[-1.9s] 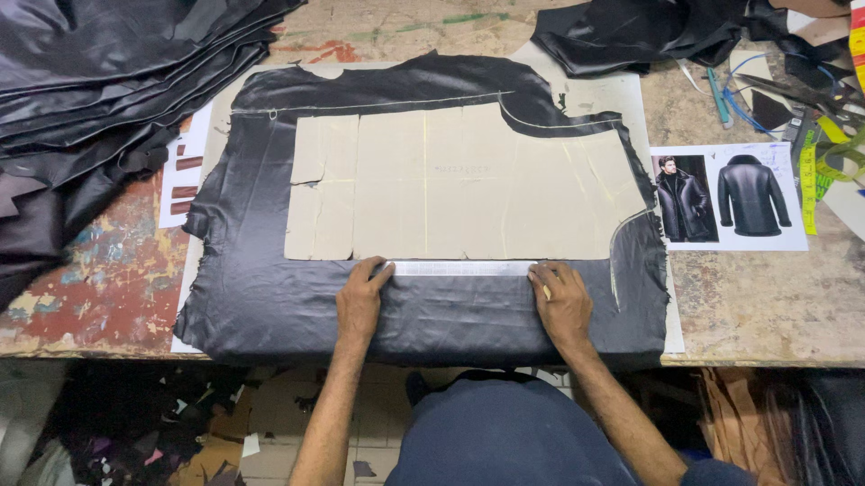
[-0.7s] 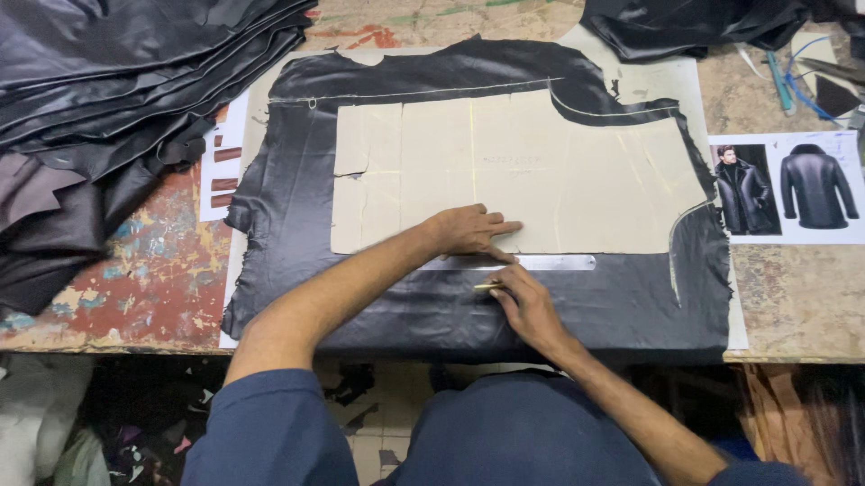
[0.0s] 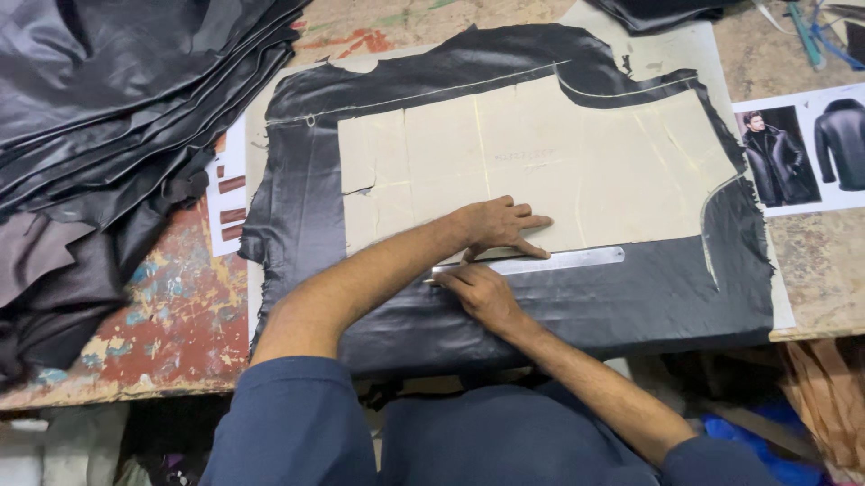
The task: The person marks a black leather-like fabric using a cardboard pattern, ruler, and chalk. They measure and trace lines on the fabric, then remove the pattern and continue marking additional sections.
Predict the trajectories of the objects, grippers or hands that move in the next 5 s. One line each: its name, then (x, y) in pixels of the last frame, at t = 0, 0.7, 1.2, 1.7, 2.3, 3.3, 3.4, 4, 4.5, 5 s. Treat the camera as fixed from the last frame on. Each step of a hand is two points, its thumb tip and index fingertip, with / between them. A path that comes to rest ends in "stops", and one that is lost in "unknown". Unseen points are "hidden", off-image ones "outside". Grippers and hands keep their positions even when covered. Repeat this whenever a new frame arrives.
steel ruler: (530, 263) (535, 263) (566, 257) (537, 262) (498, 267) (383, 276) stops
yellow tailor's chalk: (431, 281) (641, 258) (658, 254) (634, 259) (599, 256) (478, 272) stops
left hand: (461, 262)/(546, 262) (471, 272)/(559, 260) (501, 239)/(554, 244) (453, 280)/(432, 270) (427, 289)/(404, 278) (302, 299)/(302, 284) (302, 298)/(303, 285) (297, 297)/(306, 282) (297, 296)/(304, 283) (352, 313)/(345, 282)
right hand: (451, 284)/(437, 273) (665, 262)/(653, 251) (661, 260)/(662, 249) (642, 262)/(644, 252) (605, 258)/(604, 252) (481, 272)/(479, 266) stops

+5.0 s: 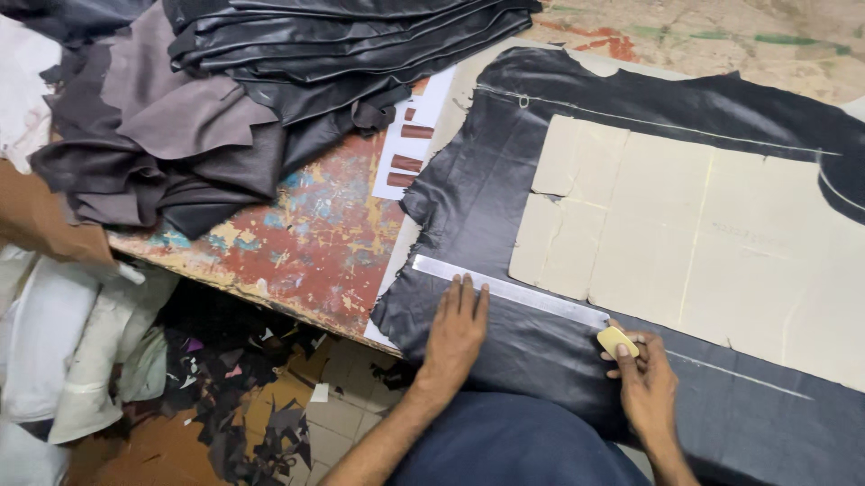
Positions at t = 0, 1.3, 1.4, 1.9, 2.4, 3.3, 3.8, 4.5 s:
steel ruler: (510, 292) (519, 291) (519, 292) (509, 289) (505, 286) (515, 296) (527, 301) (525, 331)
yellow tailor's chalk: (616, 342) (591, 320) (587, 320) (572, 317) (515, 296) (595, 338) (644, 363) (619, 366)
left hand: (469, 315)/(479, 282) (488, 269)/(521, 290) (489, 269)/(517, 289) (499, 291)/(492, 279) (483, 278)/(501, 290) (513, 304)/(476, 277) (454, 291)/(471, 271) (433, 317)/(442, 312)
right hand: (621, 343)/(622, 334) (612, 331)/(607, 316) (614, 333)/(606, 314) (599, 335)/(583, 308) (541, 313)/(523, 290) (416, 288)/(399, 260) (651, 373)/(663, 359) (624, 375)/(636, 362)

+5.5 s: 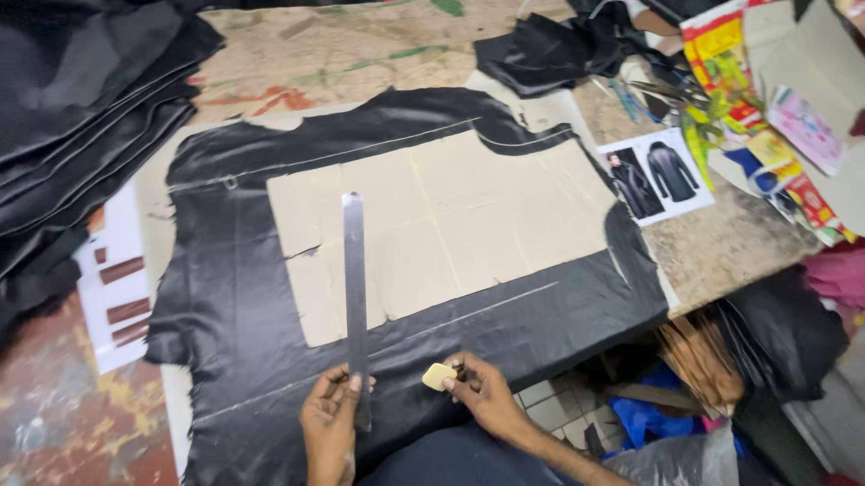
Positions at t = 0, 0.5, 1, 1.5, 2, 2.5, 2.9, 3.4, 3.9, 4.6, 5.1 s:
steel ruler: (355, 308) (351, 324) (257, 380) (250, 372) (244, 370) (237, 370) (243, 369) (251, 370) (253, 365) stops
yellow tailor's chalk: (439, 377) (561, 310) (526, 303) (523, 304) (521, 300) (545, 298) (628, 292) (528, 301) (569, 296) (692, 252) (690, 246)
left hand: (357, 376)/(354, 365) (404, 365)/(384, 349) (321, 407)/(283, 410) (312, 405)/(275, 407) (304, 404)/(270, 405) (298, 405)/(262, 407) (304, 405)/(267, 406) (308, 403)/(273, 404) (311, 402)/(276, 402) (313, 402)/(282, 398) (313, 406)/(289, 396)
right hand: (443, 381)/(439, 369) (572, 317)/(572, 302) (537, 307)/(535, 295) (536, 309)/(530, 297) (534, 306)/(528, 296) (560, 303)/(551, 290) (641, 296)/(635, 287) (540, 305)/(534, 293) (585, 301)/(576, 288) (695, 256)/(699, 243) (696, 252)/(699, 237)

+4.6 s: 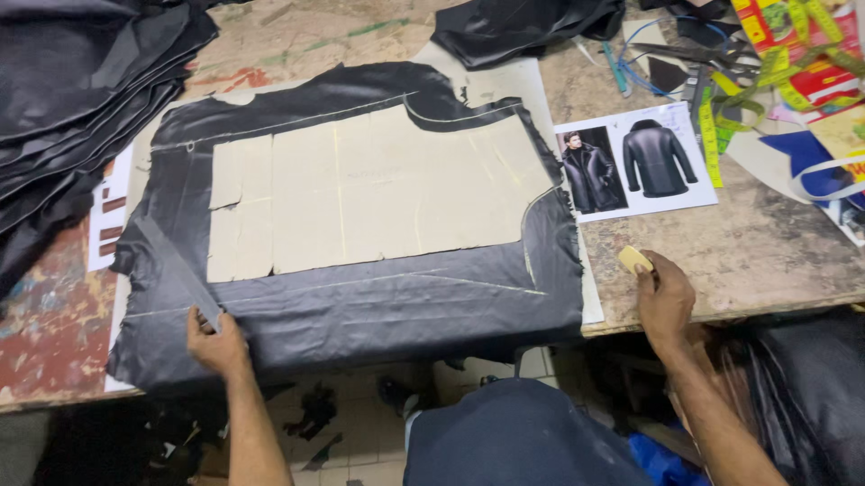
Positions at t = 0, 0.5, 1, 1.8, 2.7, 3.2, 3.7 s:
steel ruler: (182, 275) (183, 276) (185, 276) (202, 271) (174, 291) (174, 279) (182, 275)
yellow tailor's chalk: (634, 261) (643, 251) (644, 251) (638, 254) (624, 249) (614, 247) (600, 233)
left hand: (221, 315)/(196, 304) (222, 319)/(205, 306) (224, 321)/(200, 309) (221, 313)/(203, 301) (206, 324)/(183, 314) (213, 319)/(192, 307) (219, 320)/(200, 311)
right hand: (638, 266)/(645, 250) (644, 262)/(656, 245) (649, 259)/(657, 245) (647, 262)/(658, 246) (644, 259)/(653, 247) (644, 259)/(654, 252) (631, 244)/(648, 240)

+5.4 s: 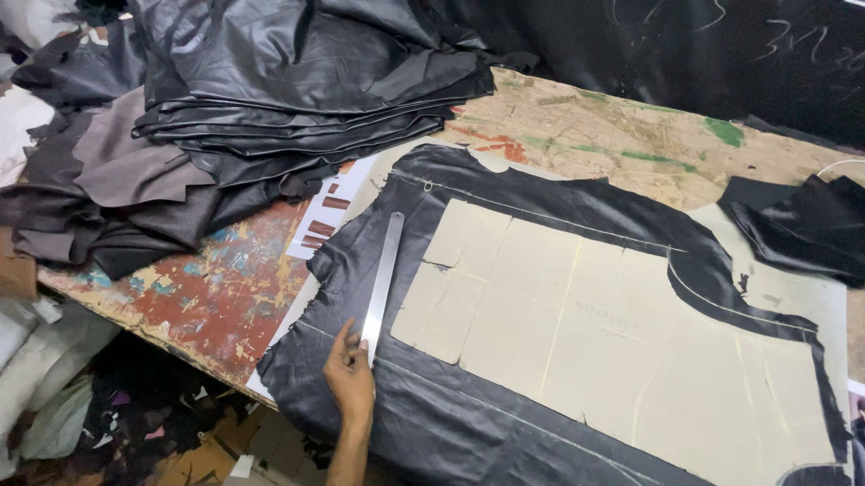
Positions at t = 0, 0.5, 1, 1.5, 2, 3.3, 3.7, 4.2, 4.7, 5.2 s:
steel ruler: (381, 290) (383, 281) (519, 290) (673, 293) (657, 293) stops
yellow measuring tape: outside outside outside outside outside (566, 261) (557, 255) (554, 253) (556, 258) (563, 264)
left hand: (365, 344)/(353, 320) (355, 330)/(347, 310) (481, 329)/(479, 302) (637, 339)/(643, 309) (782, 461)/(783, 419) (424, 186)/(422, 178) (424, 192)/(421, 185) (423, 192)/(417, 182) (414, 189)/(412, 179) (422, 191)/(417, 187)

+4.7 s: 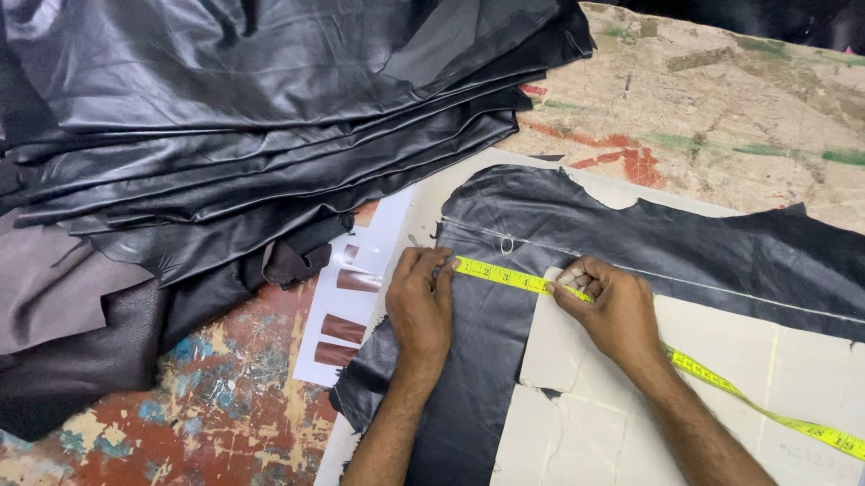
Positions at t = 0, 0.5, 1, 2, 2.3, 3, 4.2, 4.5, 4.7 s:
steel ruler: outside outside outside outside outside (851, 416) outside (457, 369) (462, 364)
yellow measuring tape: (695, 369) (703, 373) (700, 375) (761, 388) (780, 382) (861, 420) stops
left hand: (451, 262)/(445, 245) (465, 265)/(455, 258) (462, 265)/(451, 260) (563, 325)/(532, 270) (554, 317)/(526, 265) outside (420, 424)/(423, 377) (454, 354)/(461, 299) (464, 350)/(476, 290)
right hand: (554, 291)/(564, 281) (556, 291)/(565, 280) (554, 290)/(562, 274) (562, 281)/(564, 269) (558, 283)/(563, 255) (780, 485)/(839, 482) outside (437, 444)/(461, 408) (443, 440)/(466, 405)

